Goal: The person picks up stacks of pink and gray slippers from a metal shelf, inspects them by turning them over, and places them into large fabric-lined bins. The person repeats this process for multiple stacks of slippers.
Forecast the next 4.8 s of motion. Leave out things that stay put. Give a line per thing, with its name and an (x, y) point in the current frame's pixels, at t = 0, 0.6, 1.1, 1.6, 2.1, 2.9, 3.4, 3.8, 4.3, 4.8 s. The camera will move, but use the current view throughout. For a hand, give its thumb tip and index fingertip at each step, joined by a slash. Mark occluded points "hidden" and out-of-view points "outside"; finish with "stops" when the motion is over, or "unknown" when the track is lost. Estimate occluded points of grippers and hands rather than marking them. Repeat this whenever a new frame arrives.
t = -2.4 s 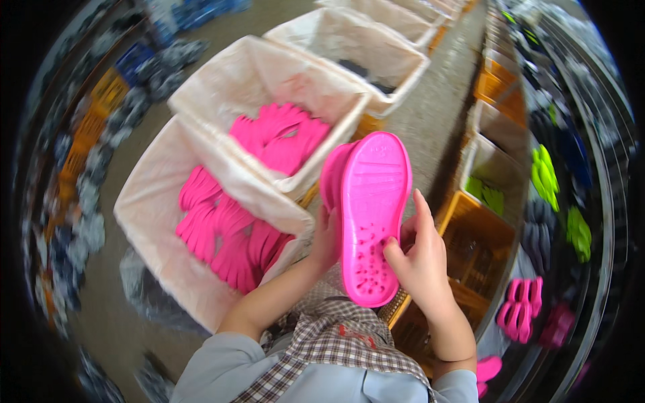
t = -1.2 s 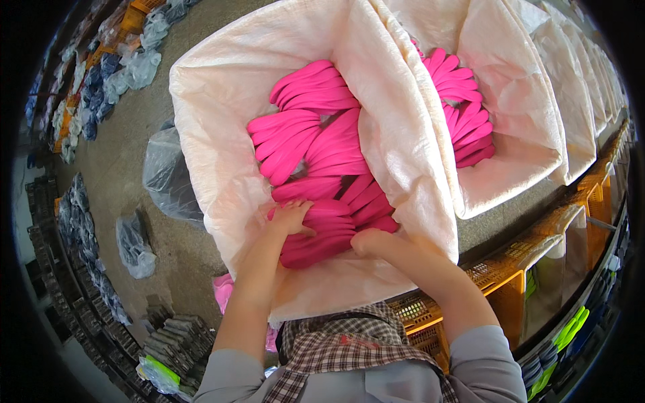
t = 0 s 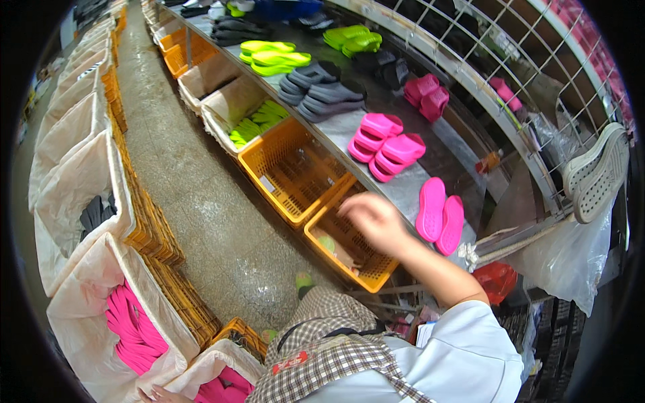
left hand: (158, 381)/(142, 388) (197, 230)/(174, 216) (238, 215)/(221, 198) (259, 218)/(244, 195) (265, 221)/(249, 201) (271, 229)/(258, 209) (285, 226)/(273, 203) (284, 225)/(273, 203) (285, 227)/(273, 206) (355, 120)/(363, 101)
right hand: (354, 215)/(348, 207) (431, 121)/(429, 124) (451, 124)/(450, 127) (433, 130)/(437, 126) (372, 127)/(372, 128) (401, 133)/(400, 131) (439, 134)/(437, 132) (438, 134)/(437, 133) (436, 136)/(435, 133) (444, 158)/(442, 154)

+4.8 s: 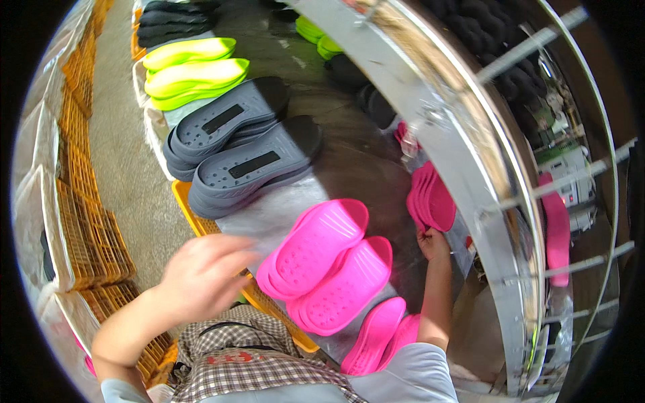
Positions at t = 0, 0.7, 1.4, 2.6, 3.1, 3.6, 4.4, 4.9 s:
stack of pink slipper soles: (431, 198) (430, 271) (56, 247) hidden hidden hidden (71, 330) hidden
left hand: (238, 282)/(253, 253) (439, 227)/(434, 221) (102, 175)/(143, 136) (49, 291)/(69, 279) (62, 295)/(79, 275) (73, 311)/(74, 283) (77, 280)/(96, 265) (71, 327)/(75, 292)
right hand: (427, 231)/(427, 222) (423, 273)/(433, 262) (203, 286)/(232, 207) (81, 315)/(87, 271) (82, 337)/(86, 285) (94, 337)/(93, 282) (108, 316)/(93, 273) (113, 341)/(102, 316)

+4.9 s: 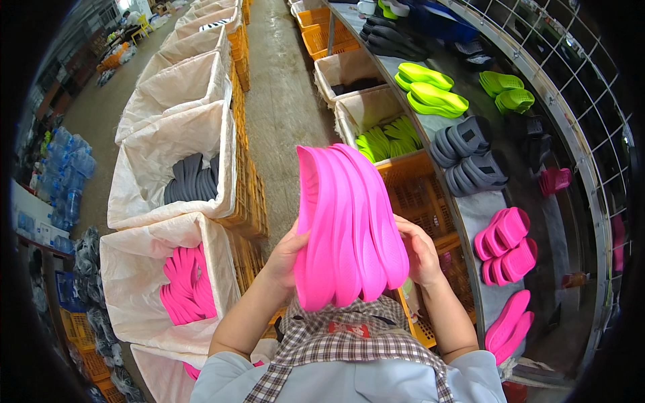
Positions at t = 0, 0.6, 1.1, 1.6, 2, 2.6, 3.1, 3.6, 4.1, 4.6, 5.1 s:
stack of pink slipper soles: (349, 226) (348, 229) (339, 235) (288, 234) (250, 249) (245, 251) (309, 241) (339, 232) (341, 235) (390, 234) (403, 240)
single pink slipper sole: (518, 260) (518, 260) (518, 260) (518, 260) (518, 260) (518, 260) (518, 260) (518, 260) (518, 260) (518, 260) (536, 263)
left hand: (315, 230)/(325, 204) (321, 239)/(320, 207) (313, 256)/(310, 211) (272, 229)/(296, 211) (234, 242)/(261, 221) (237, 247)/(265, 241) (277, 233)/(285, 222) (276, 232)/(298, 211) (337, 227)/(321, 203) (474, 269)/(501, 245) (505, 287)/(510, 281)
right hand: (413, 241)/(388, 225) (406, 245)/(388, 227) (379, 266)/(383, 241) (359, 254)/(350, 216) (377, 214)/(349, 204) (347, 228)/(326, 220) (350, 235)/(325, 222) (362, 236)/(338, 232) (367, 233)/(349, 223) (414, 241)/(390, 231) (427, 246)/(403, 240)

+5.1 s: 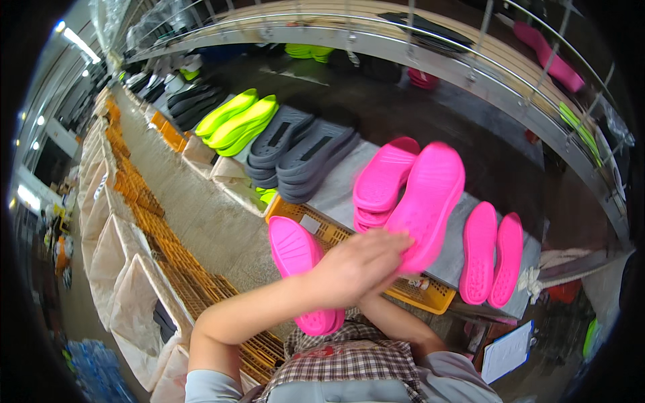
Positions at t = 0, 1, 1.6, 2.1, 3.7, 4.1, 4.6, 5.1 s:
stack of pink slipper soles: (302, 270) (250, 368) (211, 401) outside outside outside hidden hidden
single pink slipper sole: (427, 207) (268, 350) (227, 386) hidden hidden hidden hidden hidden
left hand: (393, 273)/(394, 263) (233, 378)/(200, 344) outside/(235, 400) outside (207, 400)/outside (208, 392)/(200, 400) unknown
right hand: (323, 260)/(308, 266) (249, 345)/(251, 349) (205, 375)/(216, 374) (220, 379)/(214, 376) (221, 376)/(217, 376) (220, 378)/(216, 377) (224, 383)/(219, 380) (191, 378)/(200, 377)

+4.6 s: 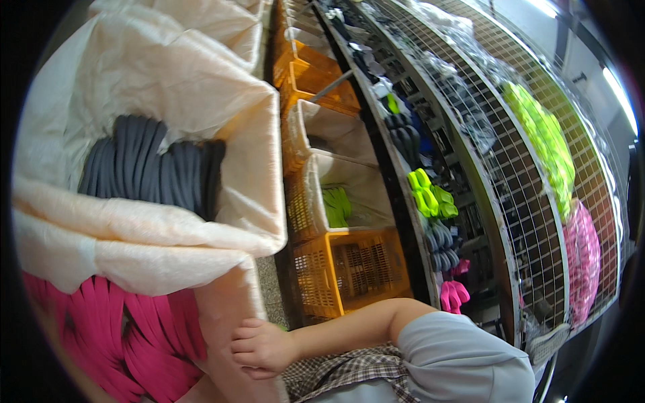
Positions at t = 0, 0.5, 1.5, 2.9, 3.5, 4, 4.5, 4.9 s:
stack of pink slipper soles: (462, 267) (462, 267) (462, 267) (453, 290) (462, 277) (465, 249) (450, 254) (424, 276)
right hand: (249, 368)/(243, 359) (304, 345)/(294, 348) (446, 280)/(443, 280) (436, 311)/(435, 309) (462, 292)/(462, 285) (471, 278)/(472, 265) (476, 274)/(467, 263) (459, 268)/(441, 263)

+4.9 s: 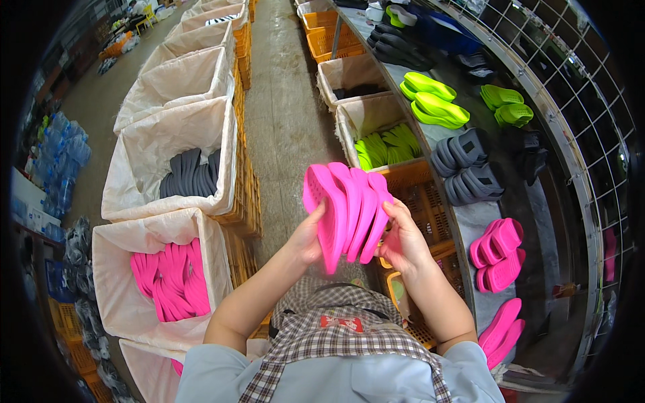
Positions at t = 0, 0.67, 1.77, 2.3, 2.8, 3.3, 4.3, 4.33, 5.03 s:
stack of pink slipper soles: (347, 214) (339, 202) (337, 212) (353, 221) (365, 229) (373, 231) (338, 223) (337, 224) (338, 237)
left hand: (322, 196)/(349, 199) (314, 206)/(339, 193) (327, 238)/(334, 204) (335, 248)/(346, 208) (341, 249)/(357, 209) (347, 209)/(325, 175) (319, 219)/(319, 180) (320, 219)/(319, 180) (321, 239)/(318, 193)
right hand: (387, 202)/(382, 194) (382, 254)/(388, 198) (369, 257)/(386, 209) (357, 263)/(391, 204) (358, 261)/(388, 206) (370, 242)/(374, 213) (380, 245)/(377, 217) (379, 245)/(376, 216) (373, 261)/(377, 228)

